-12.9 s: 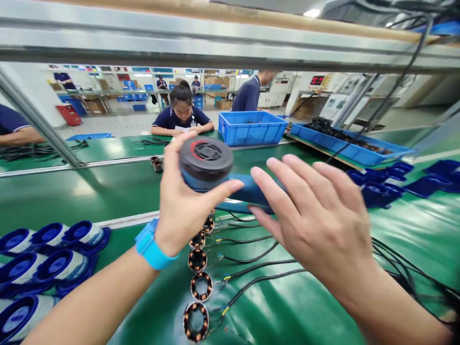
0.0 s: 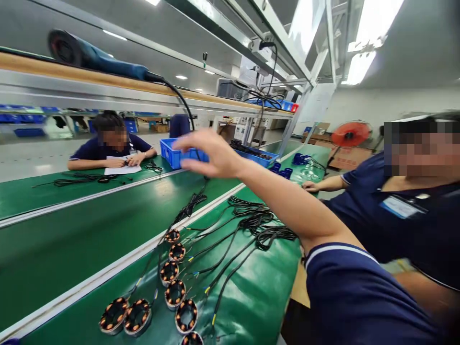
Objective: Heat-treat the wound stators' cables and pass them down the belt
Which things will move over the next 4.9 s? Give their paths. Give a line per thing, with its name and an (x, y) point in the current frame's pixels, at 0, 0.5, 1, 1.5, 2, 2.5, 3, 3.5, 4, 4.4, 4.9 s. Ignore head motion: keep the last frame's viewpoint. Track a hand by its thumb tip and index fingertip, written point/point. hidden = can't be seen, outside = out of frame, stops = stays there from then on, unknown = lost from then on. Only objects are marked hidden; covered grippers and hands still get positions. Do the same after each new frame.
bunch of wound stators with black cables: (175, 283) (175, 283) (182, 293) (196, 279) (256, 215) (278, 190) (273, 221) stops
copper-wound stator with black cable: (137, 316) (137, 316) (137, 316) (137, 316) (137, 316) (137, 316) (139, 318) outside outside outside outside
copper-wound stator with black cable: (114, 314) (114, 314) (114, 314) (114, 314) (114, 314) (114, 314) (121, 311) (156, 290) stops
right hand: (184, 162)/(175, 143) (269, 236)/(252, 201) (276, 239)/(260, 218) (302, 229)/(289, 210) (318, 210)/(316, 193) (264, 205)/(258, 198) (193, 209)/(185, 209) (239, 231)/(226, 224) outside (199, 334)/outside (169, 297)/(163, 274)

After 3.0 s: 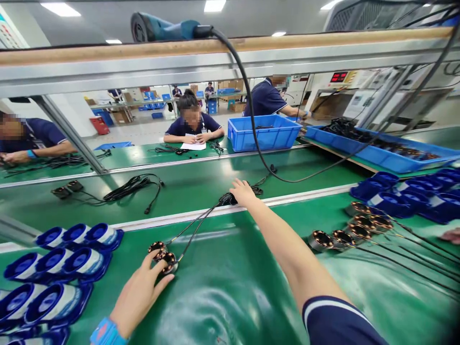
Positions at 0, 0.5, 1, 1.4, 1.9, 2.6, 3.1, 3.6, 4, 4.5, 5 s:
copper-wound stator with black cable: (167, 263) (158, 304) (153, 338) outside outside outside outside (168, 310) (177, 312) (280, 279) (313, 237)
copper-wound stator with black cable: (157, 251) (179, 252) (179, 252) (179, 252) (179, 252) (178, 278) (175, 284) (174, 281) (182, 280) (288, 261) (318, 225)
left hand: (167, 272)/(169, 268) (165, 312)/(156, 313) outside/(156, 316) outside/(179, 312) (188, 259)/(178, 228) (187, 284)/(178, 243) outside/(168, 340) (171, 326)/(169, 316) (176, 317)/(179, 298) (274, 284)/(272, 277) (311, 245)/(306, 240)
right hand: (238, 197)/(230, 194) (287, 248)/(270, 230) (170, 315)/(171, 330) (195, 316)/(189, 340) (186, 265)/(187, 244) (192, 256)/(191, 273) (315, 247)/(287, 221) (300, 235)/(293, 226) outside outside outside

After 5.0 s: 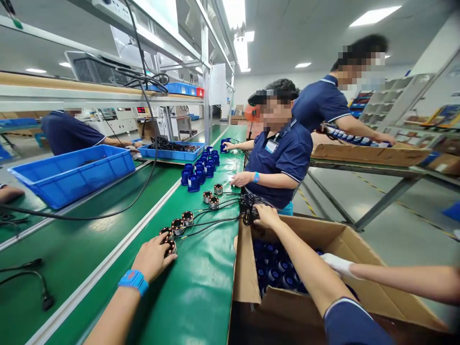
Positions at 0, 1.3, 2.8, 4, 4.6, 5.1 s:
copper-wound stator with black cable: (169, 247) (169, 218) stops
copper-wound stator with black cable: (166, 236) (178, 205) stops
left hand: (173, 254)/(171, 252) (179, 327)/(175, 293) outside outside outside outside
right hand: (255, 217)/(253, 207) (168, 210)/(173, 193) (117, 306)/(109, 292) (49, 323)/(54, 319) (155, 288)/(167, 289) outside

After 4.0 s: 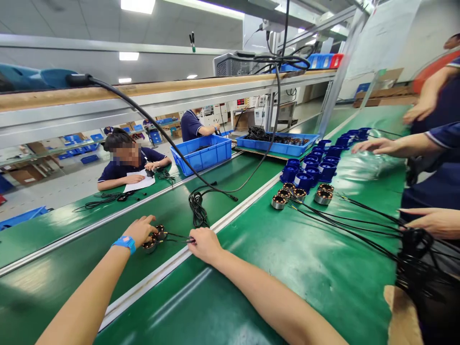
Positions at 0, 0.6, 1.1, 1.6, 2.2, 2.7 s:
pair of wound stators with black cables: (154, 238) outside outside outside outside outside
left hand: (150, 238)/(154, 232) outside/(185, 342) outside outside outside outside
right hand: (190, 242)/(192, 242) (276, 273)/(286, 282) outside outside outside outside

